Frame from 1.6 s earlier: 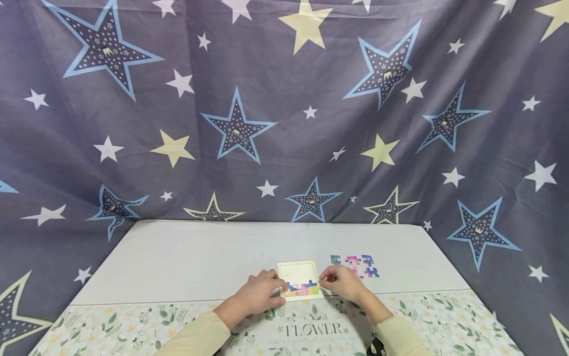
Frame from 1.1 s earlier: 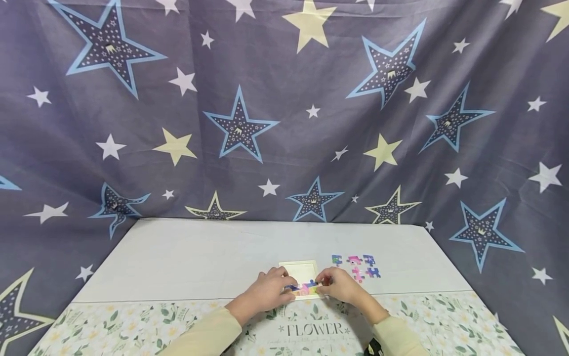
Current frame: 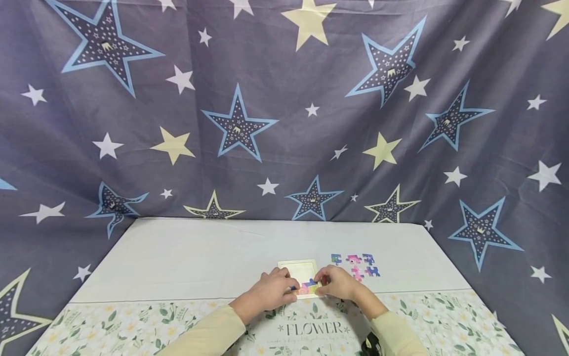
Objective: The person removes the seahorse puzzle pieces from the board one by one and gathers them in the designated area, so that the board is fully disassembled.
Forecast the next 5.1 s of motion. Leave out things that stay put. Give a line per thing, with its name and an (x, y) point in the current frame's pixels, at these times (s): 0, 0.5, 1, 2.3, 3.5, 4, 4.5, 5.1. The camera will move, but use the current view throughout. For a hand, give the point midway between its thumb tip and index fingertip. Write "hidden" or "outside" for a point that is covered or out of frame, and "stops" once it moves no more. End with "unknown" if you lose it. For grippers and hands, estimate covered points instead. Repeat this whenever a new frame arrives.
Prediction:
yellow-green and blue puzzle piece: (314, 286) (314, 286) (314, 285) (323, 283) (338, 282) (342, 282) (348, 282) (354, 282)
right hand: (309, 285) (310, 285) (310, 285) (321, 284) (336, 283) (341, 282) (345, 283) (351, 283)

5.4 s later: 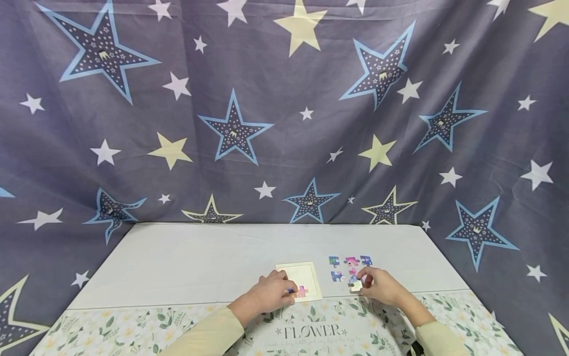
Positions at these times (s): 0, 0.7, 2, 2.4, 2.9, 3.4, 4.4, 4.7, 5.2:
yellow-green and blue puzzle piece: (356, 284) (364, 286) (376, 287) (377, 287) (377, 286) (377, 286) hidden hidden (375, 287)
left hand: (291, 295) (291, 295) (291, 295) (291, 294) (291, 294) (291, 295) (286, 293) (282, 293) (278, 290)
right hand: (352, 284) (361, 287) (373, 287) (373, 287) (373, 287) (373, 287) (348, 276) (336, 276) (317, 278)

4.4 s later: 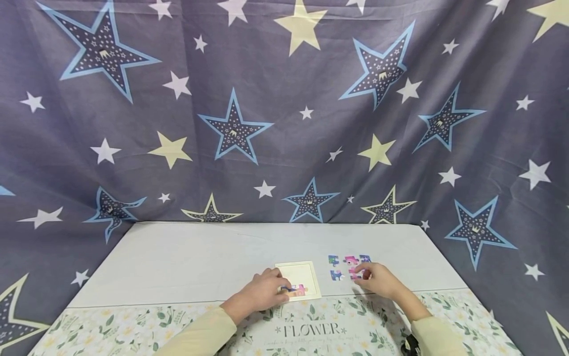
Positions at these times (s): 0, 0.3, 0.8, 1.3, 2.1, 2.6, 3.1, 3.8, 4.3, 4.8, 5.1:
pink puzzle piece with blue tab: (300, 291) (300, 291) (300, 291) (300, 291) (299, 291) (298, 291) (299, 289) (299, 288) (300, 288) (309, 287) (315, 287)
right hand: (347, 275) (336, 275) (316, 277) (304, 281) (296, 287) (296, 288) (296, 289) (296, 288) (298, 288) (307, 285) (313, 284)

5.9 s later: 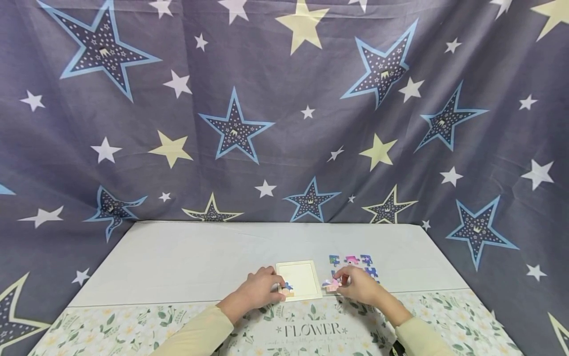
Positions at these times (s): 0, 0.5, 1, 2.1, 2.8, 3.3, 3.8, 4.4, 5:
pink puzzle piece with blue tab: (332, 285) (341, 285) (349, 287) (360, 290) stops
right hand: (330, 283) (340, 285) (346, 286) (357, 290) (357, 290) (357, 290) (347, 285) (323, 278) (302, 282)

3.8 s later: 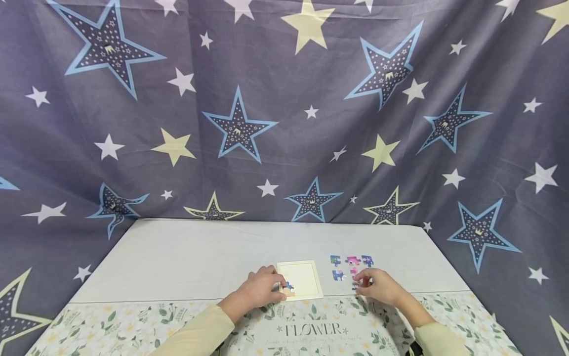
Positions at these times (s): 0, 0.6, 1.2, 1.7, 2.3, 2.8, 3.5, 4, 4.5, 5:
orange and blue puzzle piece: (289, 290) (289, 290) (289, 290) (289, 290) (289, 288) (288, 289) (290, 287) (300, 285) (320, 286) (333, 286)
right hand: (348, 285) (324, 278) (304, 282) (289, 285) (288, 289) (288, 290) (289, 288) (300, 282) (319, 284) (332, 285)

